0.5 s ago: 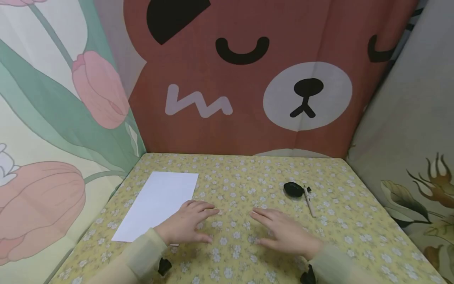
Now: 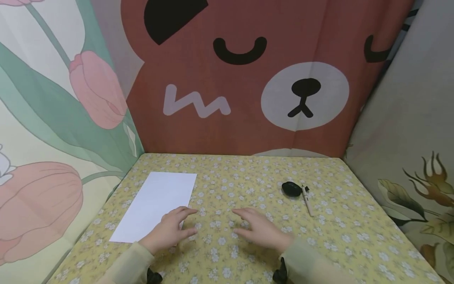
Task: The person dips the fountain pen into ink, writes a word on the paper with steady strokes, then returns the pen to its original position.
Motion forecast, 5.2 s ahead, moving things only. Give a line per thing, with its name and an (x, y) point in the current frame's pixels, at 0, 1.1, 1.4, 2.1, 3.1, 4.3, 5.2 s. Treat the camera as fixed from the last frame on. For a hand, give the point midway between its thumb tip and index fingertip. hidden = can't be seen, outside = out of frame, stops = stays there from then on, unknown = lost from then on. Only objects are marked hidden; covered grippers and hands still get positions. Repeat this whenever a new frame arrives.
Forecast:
white sheet of paper: (157, 204) (157, 204) (158, 206) (164, 213) (177, 222) (186, 222) (224, 210)
left hand: (200, 221) (135, 222) (127, 223) (131, 222) (146, 221) (149, 216) (184, 203)
right hand: (233, 220) (203, 222) (197, 224) (196, 223) (225, 201) (234, 204) (271, 203)

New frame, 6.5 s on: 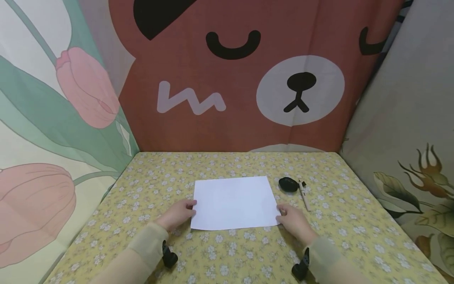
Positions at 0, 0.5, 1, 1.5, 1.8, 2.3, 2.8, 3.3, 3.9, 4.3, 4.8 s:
right hand: (279, 213) (280, 215) (280, 217) (281, 216) (281, 216) (282, 216) (282, 216) (282, 217) (300, 205) (308, 197) (308, 198)

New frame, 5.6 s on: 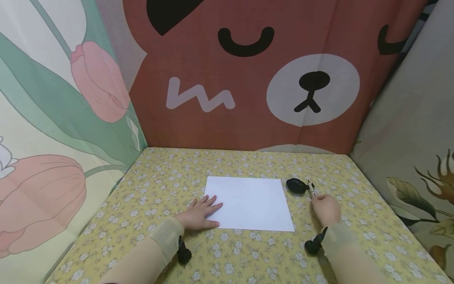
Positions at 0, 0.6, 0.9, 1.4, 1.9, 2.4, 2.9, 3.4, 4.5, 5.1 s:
slim fountain pen: (314, 193) (310, 191) (308, 190) (307, 189) (307, 188) (306, 186) (305, 185) (304, 183) (305, 184) (274, 184)
right hand: (318, 202) (313, 196) (312, 195) (310, 192) (307, 193) (307, 185) (303, 182) (300, 181) (293, 178) (264, 183)

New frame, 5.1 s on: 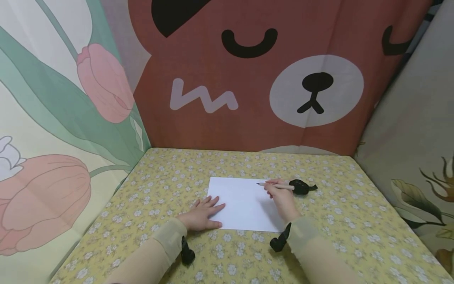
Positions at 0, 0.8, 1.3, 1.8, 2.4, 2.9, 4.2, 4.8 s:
slim fountain pen: (277, 185) (259, 193) (257, 195) (256, 196) (255, 196) (256, 197) (267, 197) (269, 197)
right hand: (267, 184) (250, 194) (248, 196) (247, 197) (246, 198) (247, 198) (257, 199) (260, 198)

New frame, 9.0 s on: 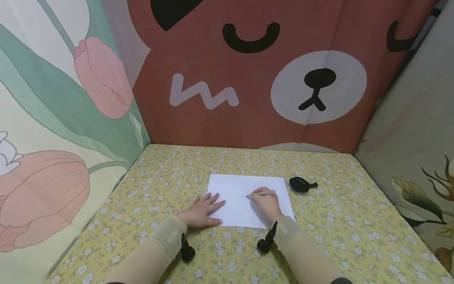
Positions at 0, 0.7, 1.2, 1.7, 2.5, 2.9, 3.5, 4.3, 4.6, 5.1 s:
slim fountain pen: (261, 193) (260, 196) (260, 198) (259, 200) (257, 203) (259, 201) (265, 196) stops
right hand: (253, 195) (252, 199) (251, 201) (250, 204) (248, 208) (249, 205) (255, 198) stops

